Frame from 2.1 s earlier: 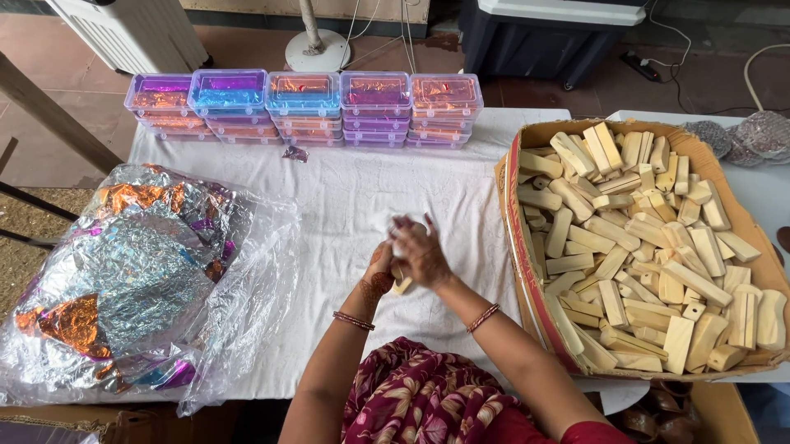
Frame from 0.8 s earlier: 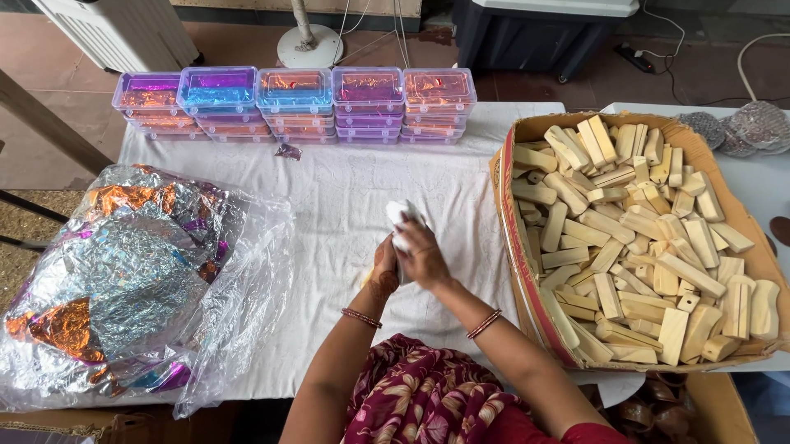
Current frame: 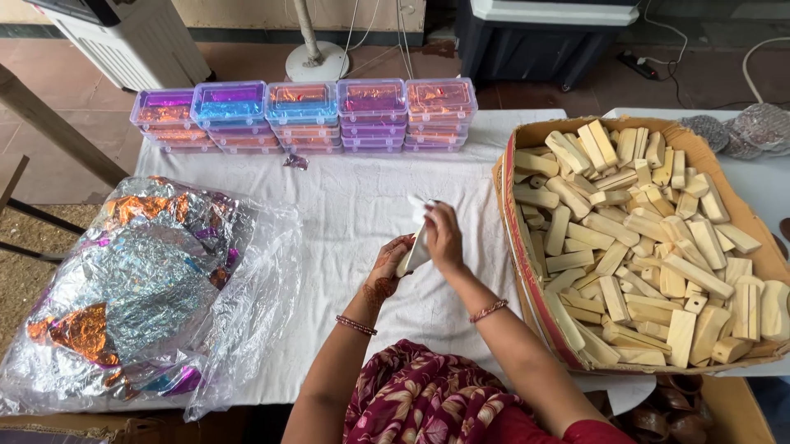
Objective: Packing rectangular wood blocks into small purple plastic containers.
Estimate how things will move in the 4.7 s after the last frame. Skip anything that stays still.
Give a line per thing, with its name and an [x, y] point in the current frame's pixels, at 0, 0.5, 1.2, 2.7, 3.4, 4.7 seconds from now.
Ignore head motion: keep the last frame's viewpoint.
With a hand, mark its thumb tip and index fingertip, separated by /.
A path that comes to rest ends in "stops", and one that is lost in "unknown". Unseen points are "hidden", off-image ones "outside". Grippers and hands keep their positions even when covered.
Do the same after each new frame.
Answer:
white wiping cloth: [418, 220] [416, 209] [386, 225] [404, 235] [426, 277] [411, 233]
pale rectangular wood block: [410, 253] [411, 249] [395, 264] [404, 270] [389, 259] [391, 248]
left hand: [408, 245]/[417, 237] [408, 241]/[417, 239] [388, 237]/[404, 237] [402, 245]/[411, 247] [391, 277]/[382, 249] [376, 240]/[391, 232]
right hand: [426, 215]/[426, 207] [426, 214]/[423, 205] [395, 254]/[394, 227] [408, 241]/[408, 232] [428, 261]/[429, 254] [411, 251]/[402, 249]

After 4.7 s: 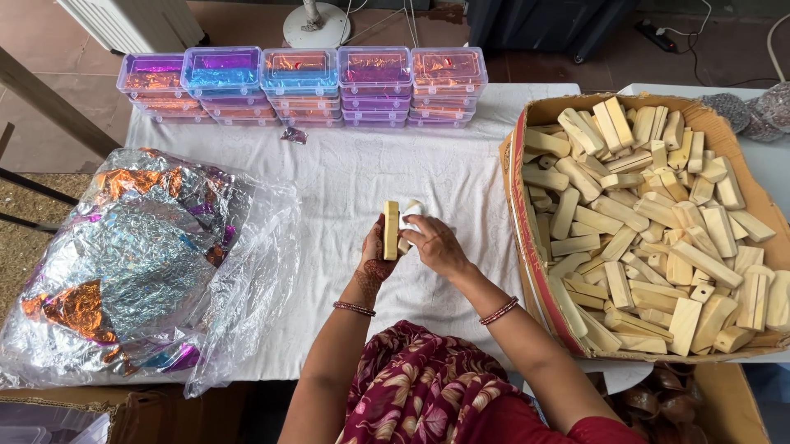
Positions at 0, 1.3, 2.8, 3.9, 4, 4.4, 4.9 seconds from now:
white wiping cloth: [412, 216] [391, 228] [390, 228] [403, 229] [410, 229] [399, 230] [424, 217]
pale rectangular wood block: [391, 229] hidden [421, 233] [416, 230] [416, 230] [415, 230] [403, 239]
pale rectangular wood block: [405, 243] [437, 239] [429, 239] [425, 237] [424, 237] [423, 237] [406, 248]
left hand: [377, 221]/[392, 213] [401, 255]/[391, 238] [403, 260]/[387, 227] [396, 253]/[380, 216] [404, 264]/[381, 217] stops
right hand: [412, 235]/[403, 232] [381, 247]/[387, 215] [397, 233]/[393, 220] [386, 249]/[388, 231] [395, 248]/[397, 221] [397, 238]/[396, 227] [407, 232]/[414, 217]

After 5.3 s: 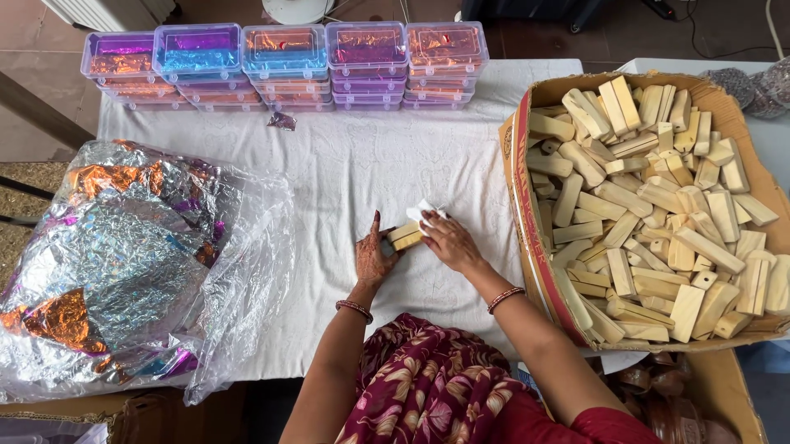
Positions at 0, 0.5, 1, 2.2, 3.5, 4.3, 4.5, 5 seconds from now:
white wiping cloth: [425, 213] [405, 235] [400, 228] [421, 213] [403, 225] [399, 223] [405, 219] [387, 233]
pale rectangular wood block: [404, 232] [416, 226] [415, 225] [403, 233] [392, 244] [388, 243] [388, 245] [391, 239]
pale rectangular wood block: [409, 241] [423, 234] [423, 231] [406, 242] [396, 252] [390, 253] [392, 253] [395, 248]
left hand: [406, 254]/[373, 211] [402, 263]/[376, 212] [401, 261]/[375, 212] [409, 256]/[377, 214] [383, 233]/[394, 235] [379, 234]/[389, 239] [381, 236]/[391, 236] [373, 237]/[389, 238]
right hand: [417, 239]/[414, 225] [399, 257]/[397, 247] [391, 261]/[392, 239] [401, 247]/[408, 216] [395, 252]/[392, 225] [385, 252]/[387, 219] [386, 233]/[402, 211] [385, 261]/[384, 224]

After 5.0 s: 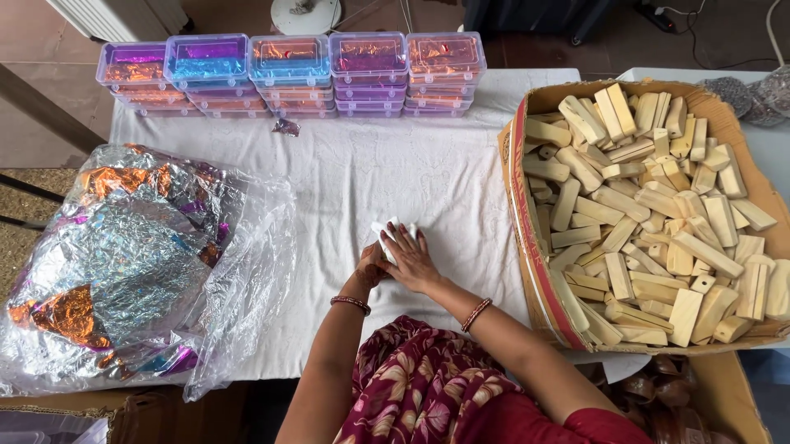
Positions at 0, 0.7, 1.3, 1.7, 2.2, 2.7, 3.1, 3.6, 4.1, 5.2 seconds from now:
white wiping cloth: [389, 234] [419, 208] [443, 202] [403, 217] [376, 219] [387, 222] [403, 209] [418, 210] [432, 212] [414, 195]
pale rectangular wood block: [394, 241] [399, 231] [408, 223] [391, 216] [404, 210] [412, 213] [401, 241] [408, 227] [399, 220] [406, 229]
pale rectangular wood block: [397, 249] [402, 239] [415, 233] [398, 224] [410, 209] [420, 215] [417, 224] [414, 236] [426, 238] [426, 254]
left hand: [377, 239]/[392, 241] [403, 253]/[383, 205] [400, 244]/[400, 230] [391, 206]/[386, 201] [383, 209]/[408, 208] [402, 220]/[412, 219] [404, 218]/[414, 212] [401, 219]/[409, 211] [399, 230]/[392, 215] [396, 219]/[407, 211]
right hand: [387, 261]/[386, 225] [411, 231]/[406, 210] [443, 205]/[449, 190] [402, 235]/[406, 212] [390, 243]/[375, 229] [389, 259]/[380, 246] [408, 236]/[395, 228] [417, 218]/[426, 199] [426, 226]/[433, 206] [420, 209]/[412, 186]

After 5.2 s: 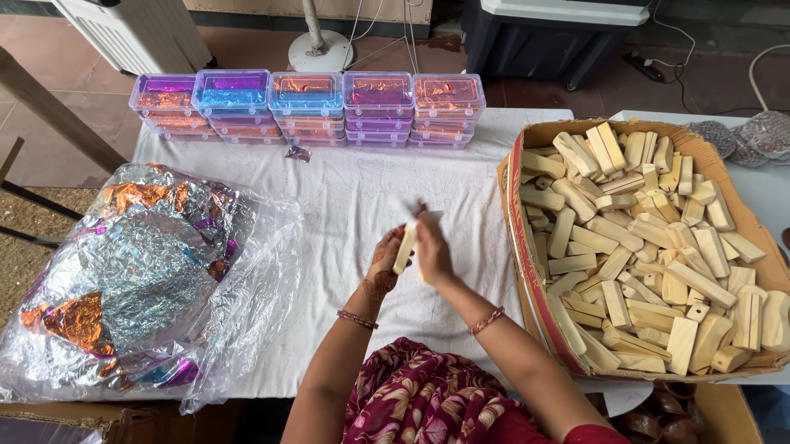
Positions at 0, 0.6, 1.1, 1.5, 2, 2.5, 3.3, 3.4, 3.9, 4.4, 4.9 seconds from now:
white wiping cloth: [413, 212] [394, 221] [385, 236] [411, 217] [409, 221] [407, 216] [394, 231] [414, 210] [411, 204] [420, 210] [448, 229]
right hand: [419, 225]/[412, 204] [410, 236]/[398, 226] [398, 253]/[390, 237] [414, 229]/[414, 223] [412, 231]/[404, 226] [413, 231]/[412, 214] [399, 244]/[399, 221] [420, 214]/[420, 201] [414, 213]/[415, 198] [427, 225]/[422, 220] [444, 214]/[444, 219]

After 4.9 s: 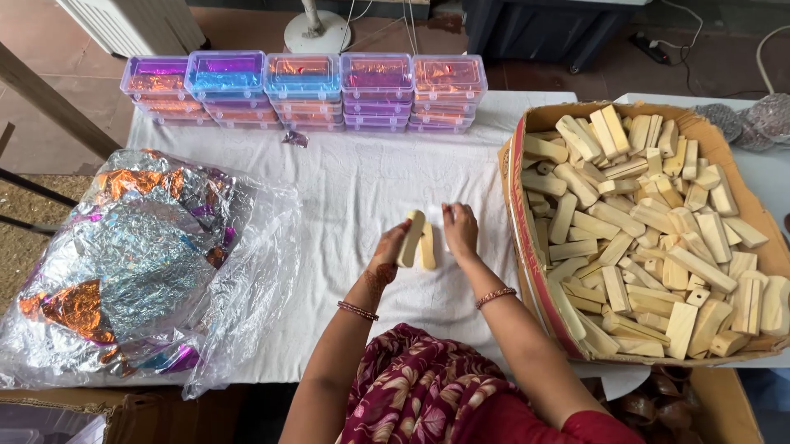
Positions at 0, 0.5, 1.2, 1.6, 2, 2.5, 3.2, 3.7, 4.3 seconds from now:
white wiping cloth: [448, 220] [419, 242] [404, 225] [425, 236] [431, 221] [428, 225] [414, 222] [411, 229] [401, 218]
pale rectangular wood block: [411, 238] [396, 235] [389, 222] [407, 240] [409, 237] [408, 241] [409, 247] [406, 252] [403, 257]
pale rectangular wood block: [428, 245] [414, 237] [397, 221] [411, 244] [416, 233] [412, 234] [423, 248] [420, 257] [417, 267]
left hand: [408, 229]/[418, 224] [383, 223]/[396, 223] [395, 229]/[383, 209] [411, 259]/[398, 238] [405, 260]/[389, 222] [408, 262]/[384, 218] [403, 236]/[411, 230] [410, 237]/[424, 233] [388, 226]/[399, 223]
right hand: [444, 204]/[444, 210] [412, 250]/[421, 233] [399, 230]/[408, 203] [437, 251]/[419, 240] [424, 233]/[428, 216] [423, 242]/[421, 226] [420, 235]/[418, 217] [409, 235]/[410, 220] [405, 236]/[403, 209]

